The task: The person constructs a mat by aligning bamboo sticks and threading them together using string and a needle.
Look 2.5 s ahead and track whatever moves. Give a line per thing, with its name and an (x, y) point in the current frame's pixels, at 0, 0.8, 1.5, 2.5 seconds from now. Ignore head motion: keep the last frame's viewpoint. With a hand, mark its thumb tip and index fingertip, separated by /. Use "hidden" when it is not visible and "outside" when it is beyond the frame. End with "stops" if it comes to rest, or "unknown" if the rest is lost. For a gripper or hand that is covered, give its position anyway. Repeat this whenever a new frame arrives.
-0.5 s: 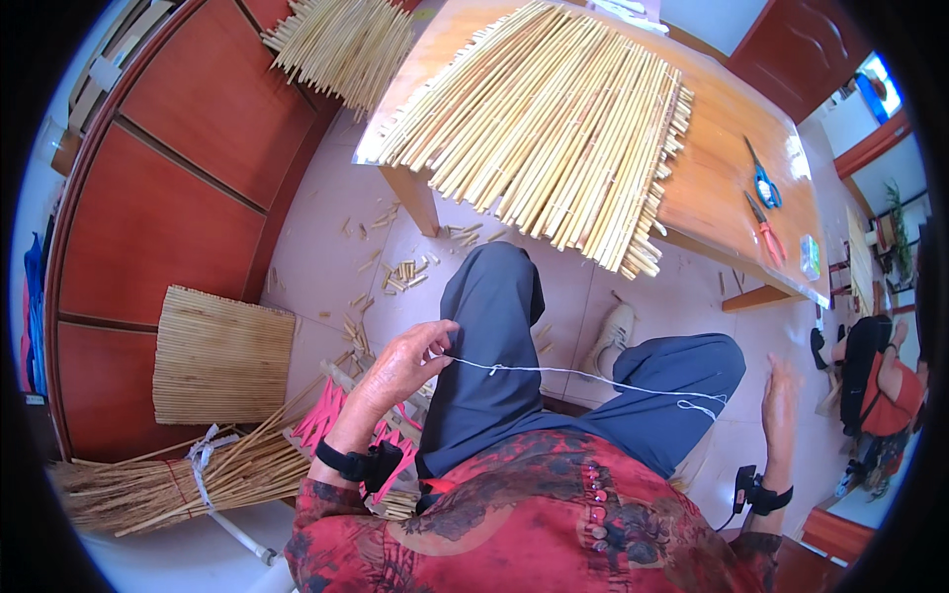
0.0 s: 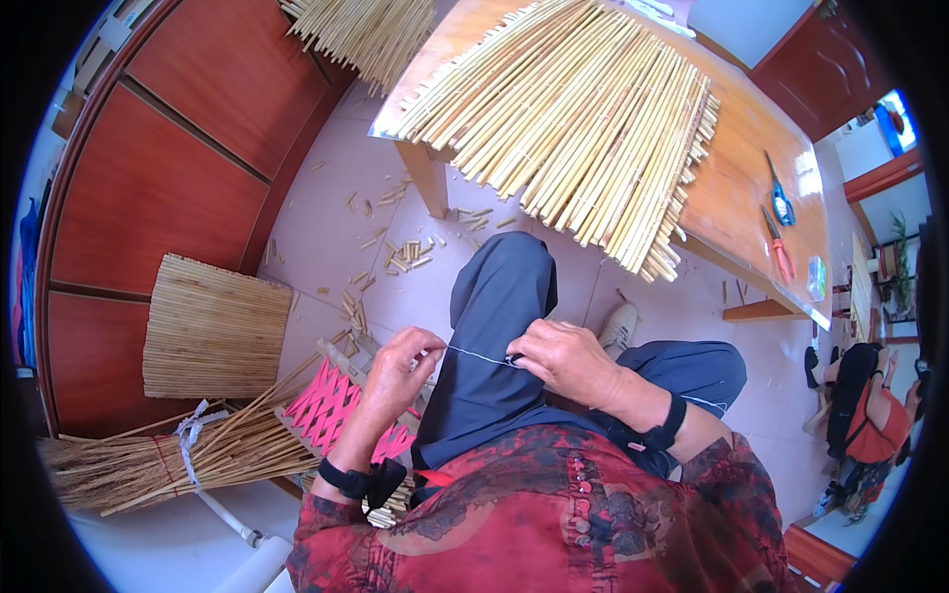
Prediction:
white string: (477, 354) (526, 340) (492, 341) (569, 356)
left hand: (441, 361)/(444, 353) (516, 340)/(517, 334) (450, 320)/(452, 319) (437, 324)/(439, 323)
right hand: (524, 364)/(520, 353) (528, 347)/(526, 344) (528, 359)/(528, 346) (693, 385)/(687, 384)

